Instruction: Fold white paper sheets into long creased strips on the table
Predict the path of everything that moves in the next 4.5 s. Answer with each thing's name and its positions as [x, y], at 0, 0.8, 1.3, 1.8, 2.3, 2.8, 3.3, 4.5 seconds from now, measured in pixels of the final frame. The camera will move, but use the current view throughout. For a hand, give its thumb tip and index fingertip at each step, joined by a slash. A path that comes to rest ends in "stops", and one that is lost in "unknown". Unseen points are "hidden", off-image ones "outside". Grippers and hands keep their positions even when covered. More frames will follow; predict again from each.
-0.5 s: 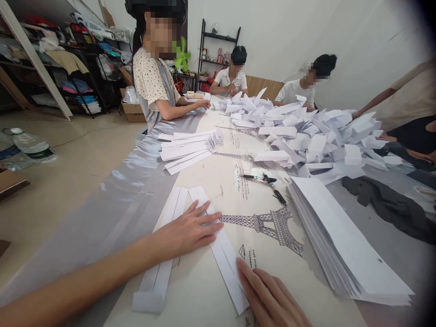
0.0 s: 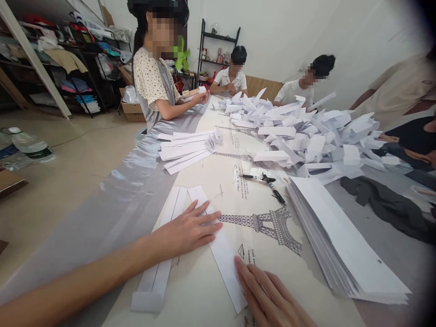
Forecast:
left hand: [214, 238]/[222, 228] [215, 238]/[222, 229] [215, 238]/[223, 228] [214, 238]/[223, 228] [215, 237]/[221, 223] [214, 240]/[216, 219] [210, 232]/[211, 224] [209, 232]/[210, 227]
right hand: [254, 298]/[237, 275] [238, 254]/[224, 249] [262, 311]/[243, 287] unknown

